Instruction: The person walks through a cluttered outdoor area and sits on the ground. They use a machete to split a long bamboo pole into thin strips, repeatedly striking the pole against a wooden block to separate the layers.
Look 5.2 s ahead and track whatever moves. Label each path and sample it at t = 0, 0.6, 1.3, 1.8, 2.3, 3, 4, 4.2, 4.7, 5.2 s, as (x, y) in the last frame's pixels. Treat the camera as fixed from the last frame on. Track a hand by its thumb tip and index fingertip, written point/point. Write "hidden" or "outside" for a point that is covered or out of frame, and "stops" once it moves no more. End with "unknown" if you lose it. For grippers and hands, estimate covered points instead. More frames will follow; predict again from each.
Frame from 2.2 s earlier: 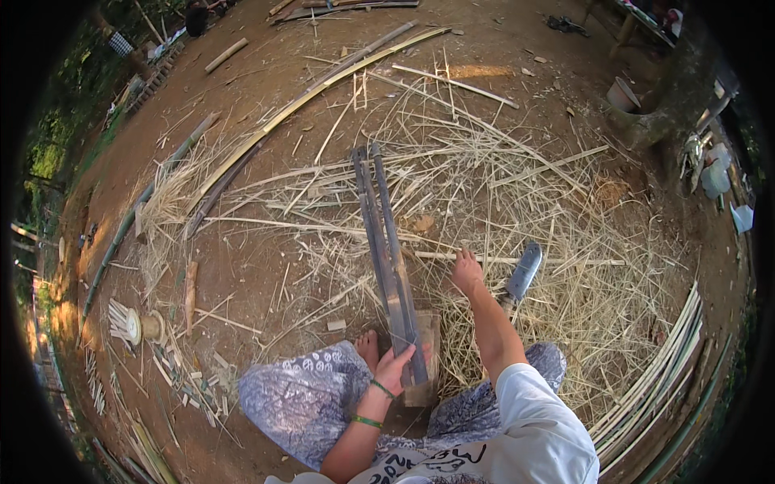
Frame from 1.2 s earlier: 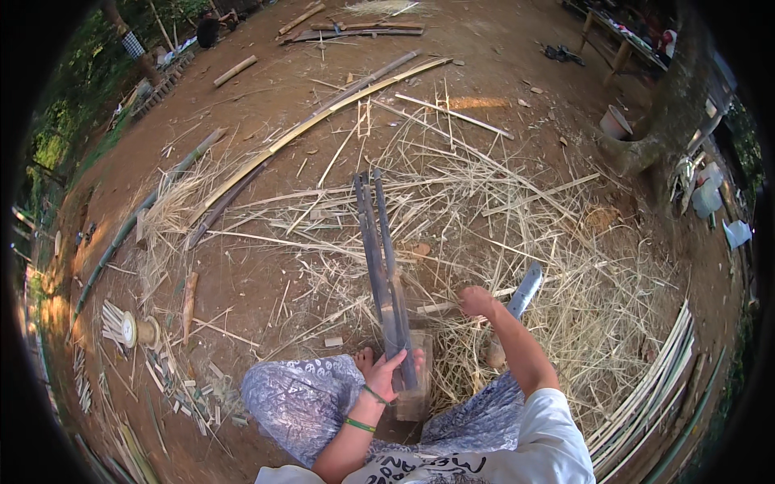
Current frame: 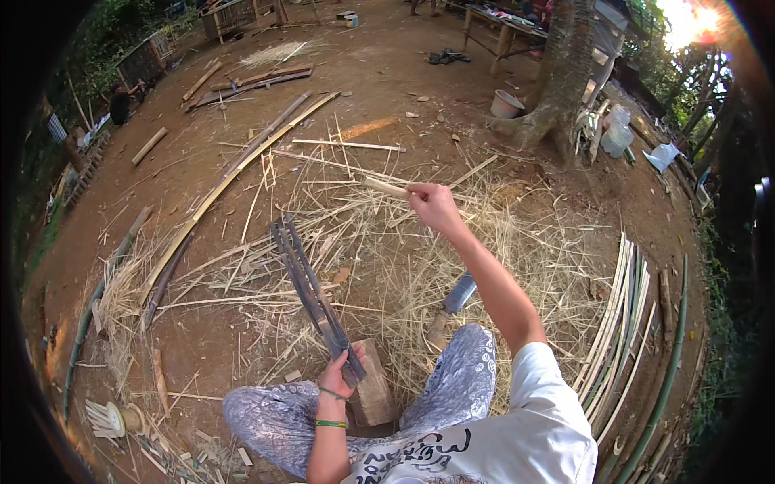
bamboo slat with pale inner side: (430, 201) (459, 144) (346, 281) (330, 296) (330, 304) (332, 306) (332, 310) (325, 307) hidden hidden
right hand: (414, 197)/(410, 189) (501, 107)/(458, 130) (369, 317)/(366, 298) (351, 337)/(345, 330) (352, 338)/(346, 330) (347, 338)/(346, 326) (353, 347)/(349, 335) (351, 347)/(347, 336) (424, 342)/(447, 336) (431, 339)/(452, 333)

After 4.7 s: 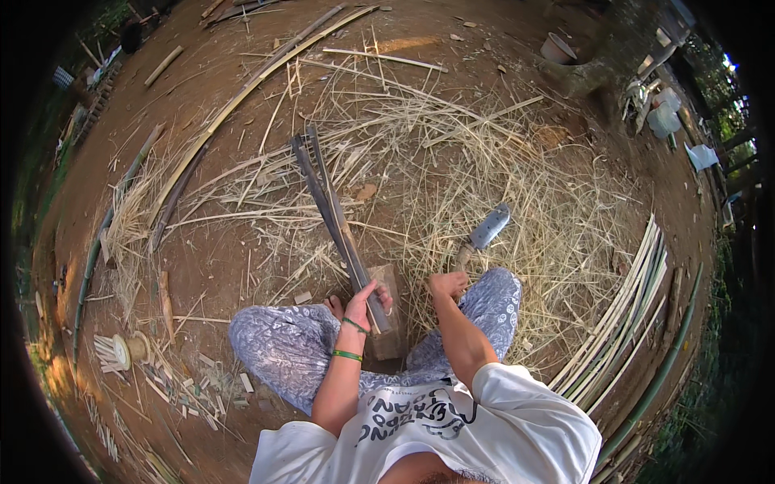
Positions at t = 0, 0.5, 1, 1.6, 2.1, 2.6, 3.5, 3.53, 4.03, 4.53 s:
bundle of dark bamboo slats: (337, 224) (324, 209) (296, 123) (331, 139) (326, 144) (333, 145) (325, 147) (323, 148) (322, 146) (319, 154)
thin dark-skinned bamboo slat: (487, 119) (487, 119) (487, 119) (487, 119) (487, 119) (487, 119) (484, 117) (481, 115) (534, 155) (444, 173)
left hand: (374, 279)/(376, 284) (360, 271)/(363, 278) (337, 231)/(336, 228) (369, 185)/(367, 192) (338, 213)/(338, 219) (347, 225)/(349, 228) (351, 227)/(350, 230) (351, 227)/(350, 230) (353, 223)/(351, 228) (348, 216)/(349, 222)
right hand: (440, 275)/(464, 272) (447, 272)/(469, 270) (445, 250)/(468, 260) (399, 225)/(411, 228) (399, 169)/(401, 166) (413, 162)/(416, 156) (434, 154)/(440, 140) (437, 151)/(443, 138) (530, 158)/(535, 160) (403, 207)/(402, 204)

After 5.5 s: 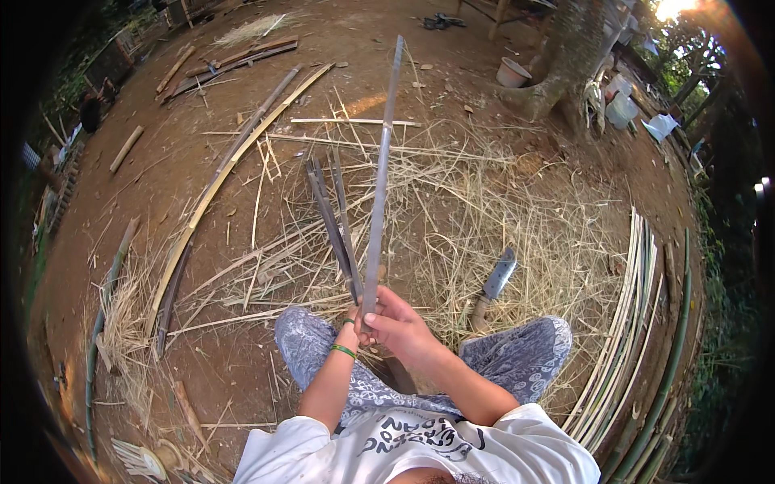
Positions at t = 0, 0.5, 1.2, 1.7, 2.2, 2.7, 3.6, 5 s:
thin dark-skinned bamboo slat: (381, 181) (384, 254) (359, 254) (339, 214) (353, 149) (384, 180) (399, 169) (415, 208)
machete with wooden handle: (495, 282) (495, 282) (498, 283) (500, 276) (503, 219) (450, 213) (377, 254) (402, 201)
left hand: (364, 295)/(377, 300) (370, 294)/(365, 297) (353, 293)/(363, 297) (323, 314)/(328, 298) (349, 257)/(357, 244) (368, 241)/(378, 222) (382, 257)/(380, 226) (366, 319)/(377, 293)
right hand: (371, 315)/(363, 298) (402, 317)/(393, 315) (472, 308)/(489, 303) (482, 298)/(486, 303) (492, 257)/(493, 255) (455, 262)/(462, 257) (440, 281)/(442, 269) (457, 245)/(463, 235)

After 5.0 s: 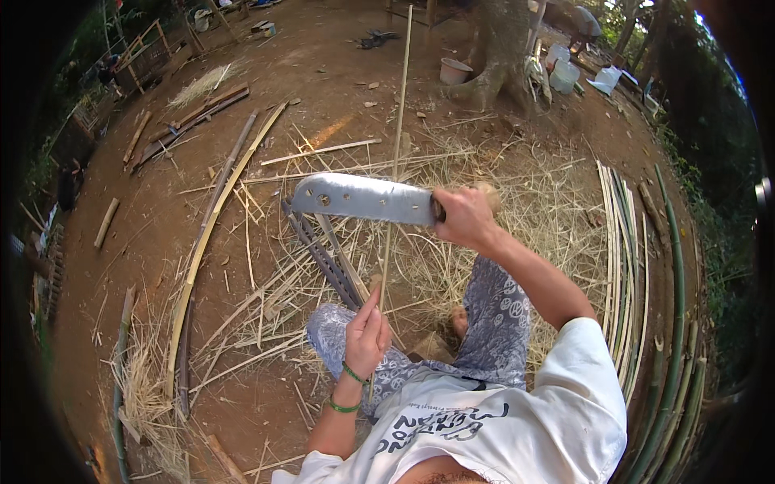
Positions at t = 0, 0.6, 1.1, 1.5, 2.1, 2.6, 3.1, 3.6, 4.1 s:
thin dark-skinned bamboo slat: (392, 206) (379, 192) (366, 194) (364, 197) (408, 194) (412, 200) (384, 204) (380, 200) (370, 200)
machete with wooden handle: (380, 202) (373, 218) (362, 165) (364, 154) (402, 122) (396, 145) (387, 273) (375, 244) (371, 270)
left hand: (376, 311)/(380, 286) (380, 333)/(378, 310) (385, 346)/(379, 325) (388, 350)/(382, 331) (419, 342)/(405, 322) (427, 314)/(417, 294) (401, 287)/(396, 277) (405, 302)/(387, 280) (397, 315)/(379, 292)
right hand: (437, 228)/(439, 217) (425, 217)/(425, 210) (404, 183)/(403, 178) (379, 180)/(386, 179) (404, 167)/(410, 173) (409, 186)/(415, 189) (439, 261)/(440, 256) (430, 242)/(431, 235) (422, 244)/(419, 236)

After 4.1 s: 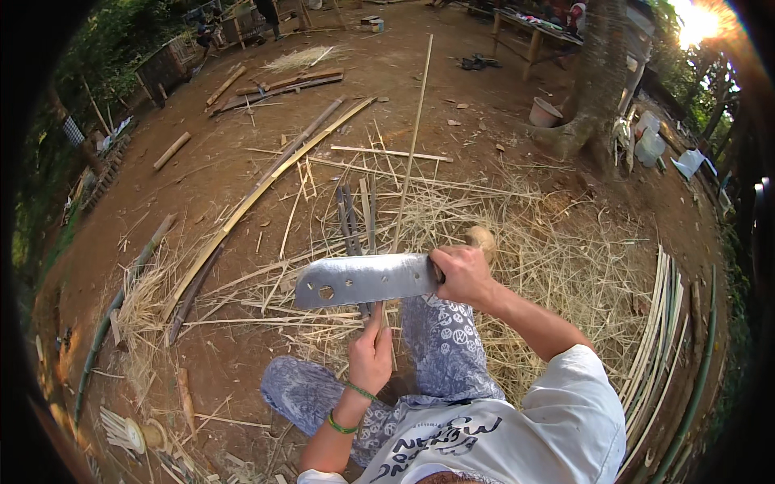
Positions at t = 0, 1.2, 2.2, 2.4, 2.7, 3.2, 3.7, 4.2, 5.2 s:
thin dark-skinned bamboo slat: (402, 206) (375, 238) (386, 261) (379, 256) (388, 247) (386, 271) (351, 247) (357, 247) (355, 266)
machete with wooden handle: (381, 277) (388, 213) (442, 119) (441, 111) (438, 100) (425, 91) (349, 289) (353, 211) (349, 254)
left hand: (387, 330)/(378, 301) (364, 386)/(352, 363) (354, 433)/(348, 417) (359, 429)/(360, 410) (359, 423)/(365, 401) (376, 325)/(397, 316) (361, 293)/(356, 281) (361, 324)/(351, 302) (358, 344)/(349, 325)
right hand: (443, 269)/(443, 260) (445, 230)/(445, 223) (465, 150)/(469, 150) (436, 152)/(438, 161) (416, 151)/(421, 157) (402, 160)/(410, 164) (409, 266)/(407, 255) (420, 232)/(417, 222) (414, 239)/(410, 231)

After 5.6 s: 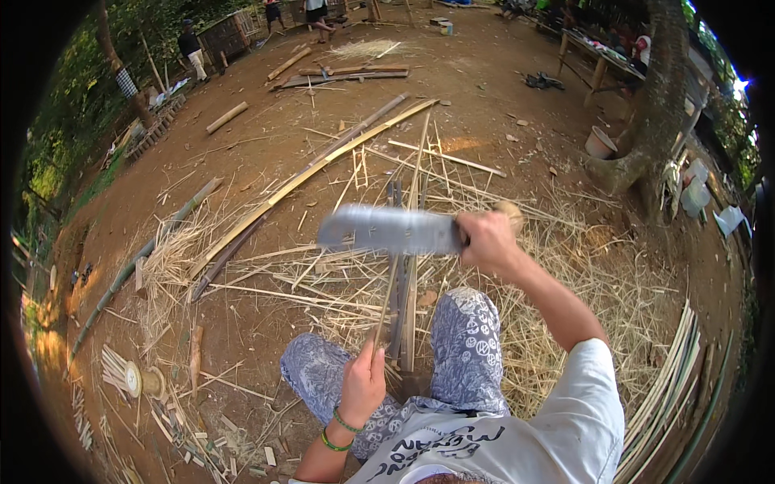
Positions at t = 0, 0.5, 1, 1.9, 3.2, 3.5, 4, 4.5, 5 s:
thin dark-skinned bamboo slat: (396, 260) (395, 274) (380, 279) (331, 276) (355, 260) (374, 264) (359, 254) (373, 263) (377, 261)
machete with wooden handle: (403, 231) (432, 187) (463, 146) (435, 193) (357, 293) (373, 233) (352, 298) (375, 225) (370, 270)
left hand: (383, 353)/(379, 339) (379, 364)/(375, 347) (367, 372)/(366, 353) (333, 337)/(343, 322) (351, 300)/(360, 317) (367, 307)/(376, 291) (357, 307)/(360, 295) (365, 327)/(372, 301) (365, 339)/(372, 312)
right hand: (468, 240)/(467, 231) (479, 217)/(480, 213) (488, 189)/(497, 188) (452, 231)/(465, 236) (417, 297)/(417, 282) (424, 259)/(430, 253) (417, 281)/(420, 275) (437, 242)/(438, 244) (424, 255)/(434, 258)

